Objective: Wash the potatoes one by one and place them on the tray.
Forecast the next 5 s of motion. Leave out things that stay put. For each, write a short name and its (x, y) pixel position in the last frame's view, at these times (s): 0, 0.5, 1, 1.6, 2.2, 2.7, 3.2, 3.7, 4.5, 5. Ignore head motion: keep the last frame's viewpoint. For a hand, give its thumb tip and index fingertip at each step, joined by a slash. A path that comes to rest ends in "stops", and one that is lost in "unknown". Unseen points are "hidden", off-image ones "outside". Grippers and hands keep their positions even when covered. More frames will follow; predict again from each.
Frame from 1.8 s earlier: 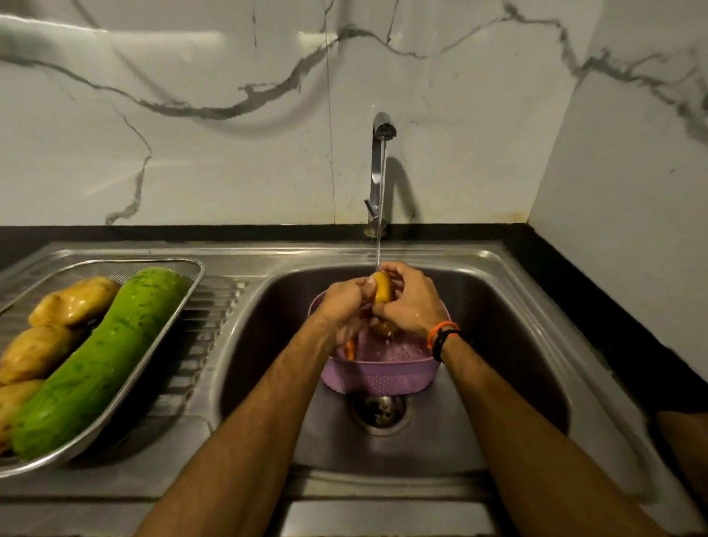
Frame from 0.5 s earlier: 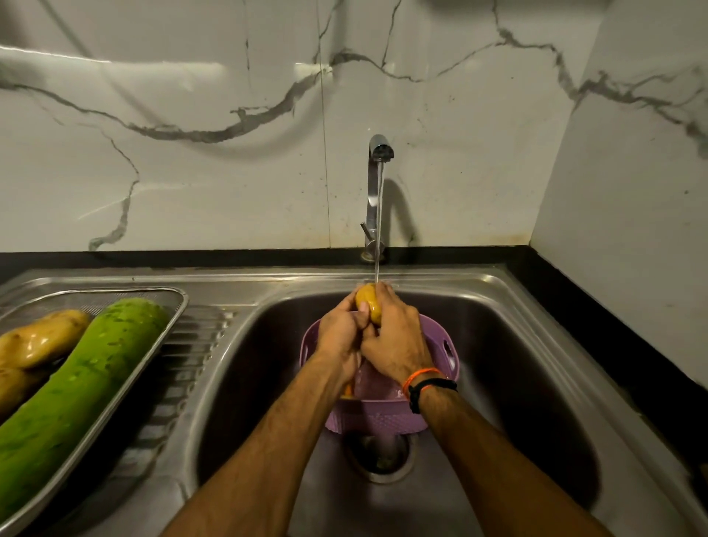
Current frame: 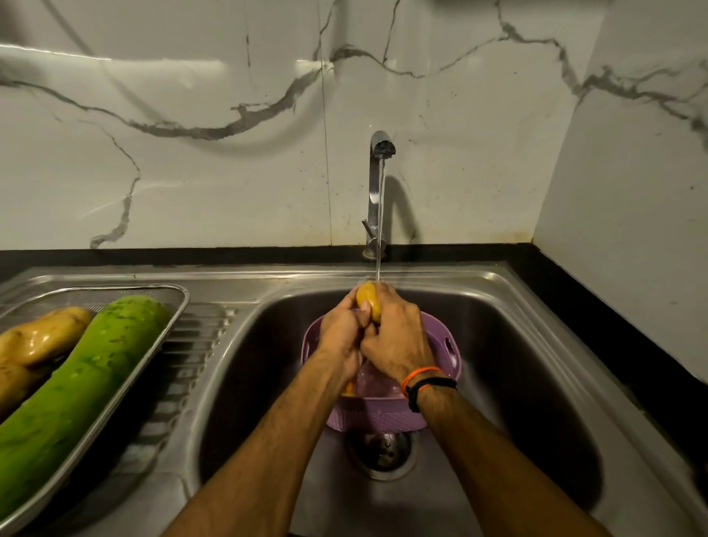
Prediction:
left hand: (368, 313)/(371, 290) (369, 315)/(369, 284) (373, 315)/(370, 283) (387, 316)/(370, 289) (376, 318)/(362, 283) (376, 319)/(360, 286) (381, 310)/(372, 288) (366, 303)/(367, 296) stops
right hand: (367, 322)/(373, 282) (377, 327)/(382, 277) (373, 324)/(371, 280) (381, 326)/(371, 287) (380, 319)/(369, 289) (381, 320)/(367, 290) (379, 311)/(376, 281) (378, 299)/(381, 275) (358, 291)/(379, 273) (360, 266)/(372, 274)

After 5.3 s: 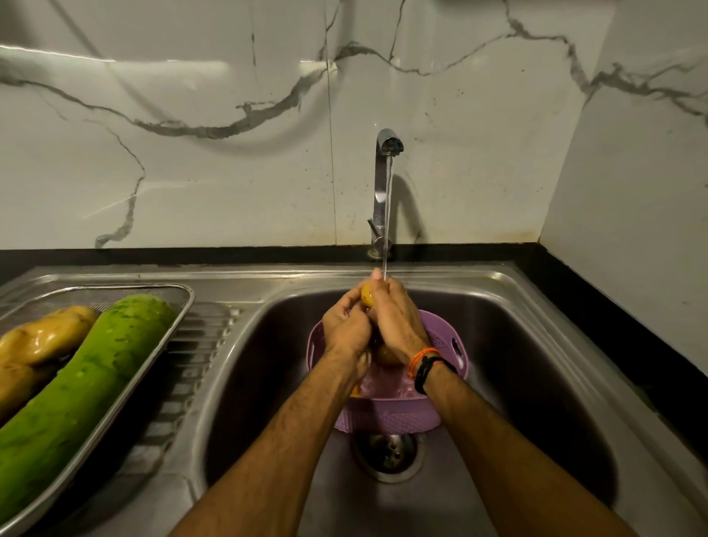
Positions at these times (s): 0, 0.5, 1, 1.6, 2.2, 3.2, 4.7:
left hand: (373, 300)/(375, 289) (371, 297)/(367, 292) (369, 301)/(363, 285) (363, 304)/(380, 293) (373, 304)/(370, 291) (369, 291)/(362, 281) (372, 295)/(373, 284)
right hand: (369, 264)/(375, 275) (354, 279)/(374, 275) (358, 280)/(367, 280) (369, 314)/(372, 279) (347, 283)/(375, 272) (352, 274)/(363, 273) (354, 276)/(370, 275)

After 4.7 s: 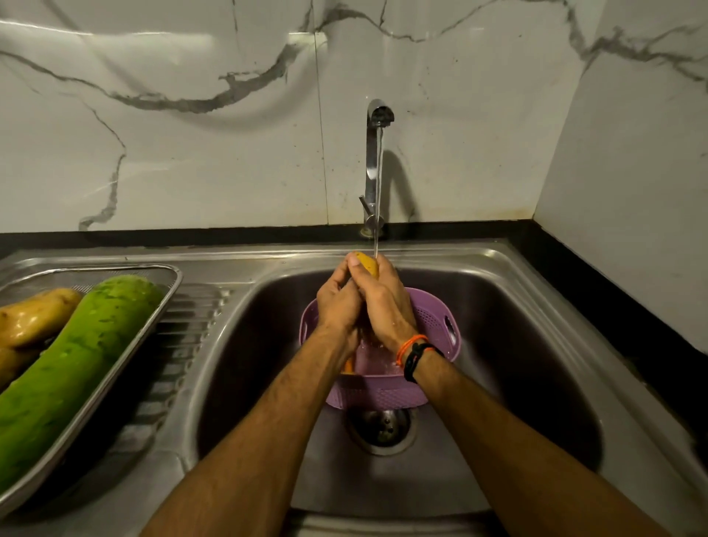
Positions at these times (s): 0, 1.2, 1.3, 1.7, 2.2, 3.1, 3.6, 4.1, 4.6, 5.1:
left hand: (364, 274)/(365, 263) (349, 278)/(355, 258) (350, 281)/(357, 261) (354, 285)/(363, 260) (356, 283)/(363, 260) (367, 280)/(365, 261) (375, 278)/(381, 261) (376, 278)/(381, 262) (377, 278)/(380, 264) (368, 279)/(366, 262)
right hand: (345, 253)/(362, 253) (359, 306)/(366, 248) (361, 305)/(368, 254) (365, 307)/(370, 253) (365, 306)/(375, 256) (373, 305)/(372, 260) (377, 302)/(377, 252) (372, 300)/(375, 251) (372, 294)/(375, 254) (368, 302)/(373, 256)

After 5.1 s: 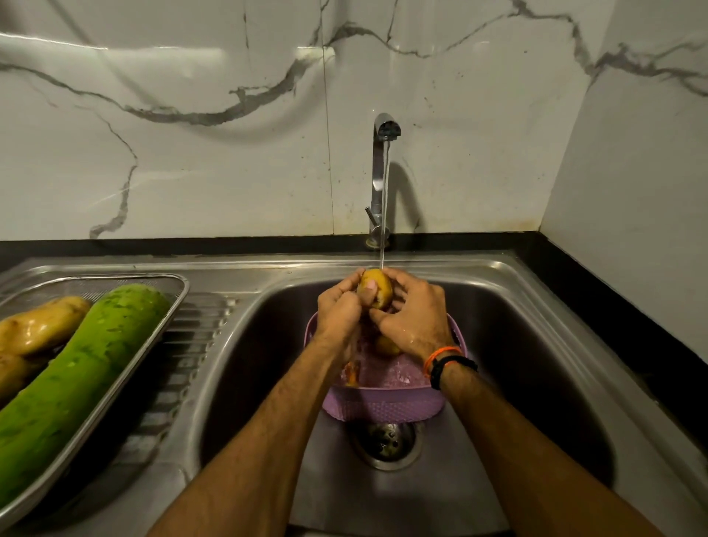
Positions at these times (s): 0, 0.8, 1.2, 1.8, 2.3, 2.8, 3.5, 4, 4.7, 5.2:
left hand: (373, 290)/(371, 273) (377, 290)/(380, 272) (373, 288)/(380, 280) (378, 285)/(379, 274) (383, 289)/(380, 274) (373, 288)/(375, 273) (377, 291)/(379, 273) (369, 282)/(385, 284) (371, 295)/(370, 279) (368, 293)/(361, 279)

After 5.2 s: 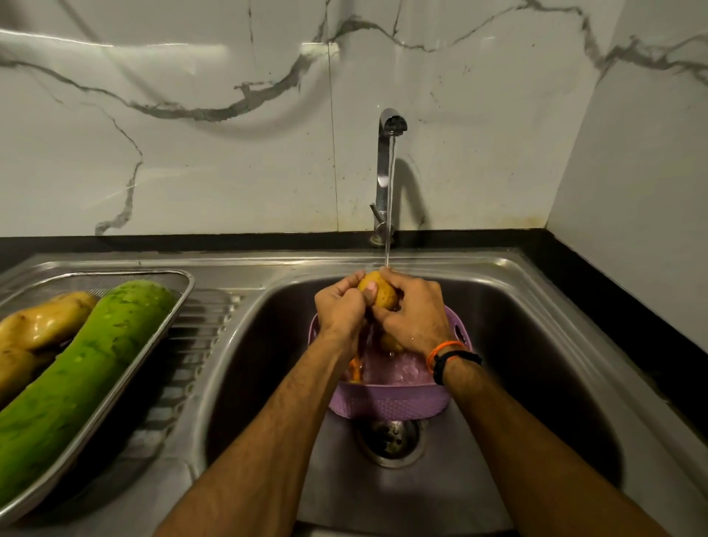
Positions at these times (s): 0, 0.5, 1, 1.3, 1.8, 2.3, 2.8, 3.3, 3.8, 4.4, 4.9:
left hand: (373, 291)/(365, 276) (381, 294)/(375, 280) (380, 292)/(373, 275) (379, 293)/(371, 275) (378, 299)/(374, 274) (378, 290)/(371, 273) (382, 291)/(373, 275) (364, 283)/(371, 274) (390, 302)/(394, 277) (378, 302)/(380, 272) (376, 291)/(375, 270)
right hand: (372, 305)/(379, 269) (381, 304)/(388, 267) (378, 305)/(383, 263) (372, 302)/(384, 261) (372, 309)/(385, 259) (375, 301)/(387, 260) (376, 306)/(383, 260) (370, 313)/(386, 266) (365, 315)/(389, 262) (367, 251)/(367, 259) (366, 251)/(375, 249)

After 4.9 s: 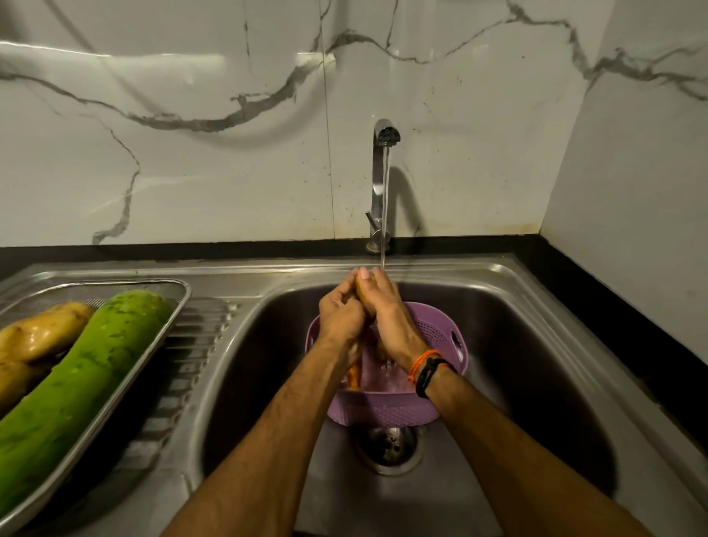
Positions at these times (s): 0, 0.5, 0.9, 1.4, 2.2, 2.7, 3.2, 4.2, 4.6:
small yellow potato: (366, 292) (375, 295) (384, 301) (383, 313) (329, 331) (285, 371) (293, 373) (14, 346) (16, 342)
left hand: (372, 298)/(371, 277) (380, 305)/(381, 277) (376, 297)/(383, 286) (331, 282)/(374, 297) (355, 319)/(344, 308) (294, 386)/(302, 368) (307, 396)/(310, 368) (34, 393)/(12, 301) (51, 379)/(30, 296)
right hand: (361, 259)/(371, 256) (369, 256)/(371, 258) (396, 281)/(377, 284) (425, 277)/(390, 299) (370, 289)/(356, 306) (327, 409)/(334, 384) (333, 403)/(328, 380) (79, 367)/(90, 325) (98, 353)/(104, 313)

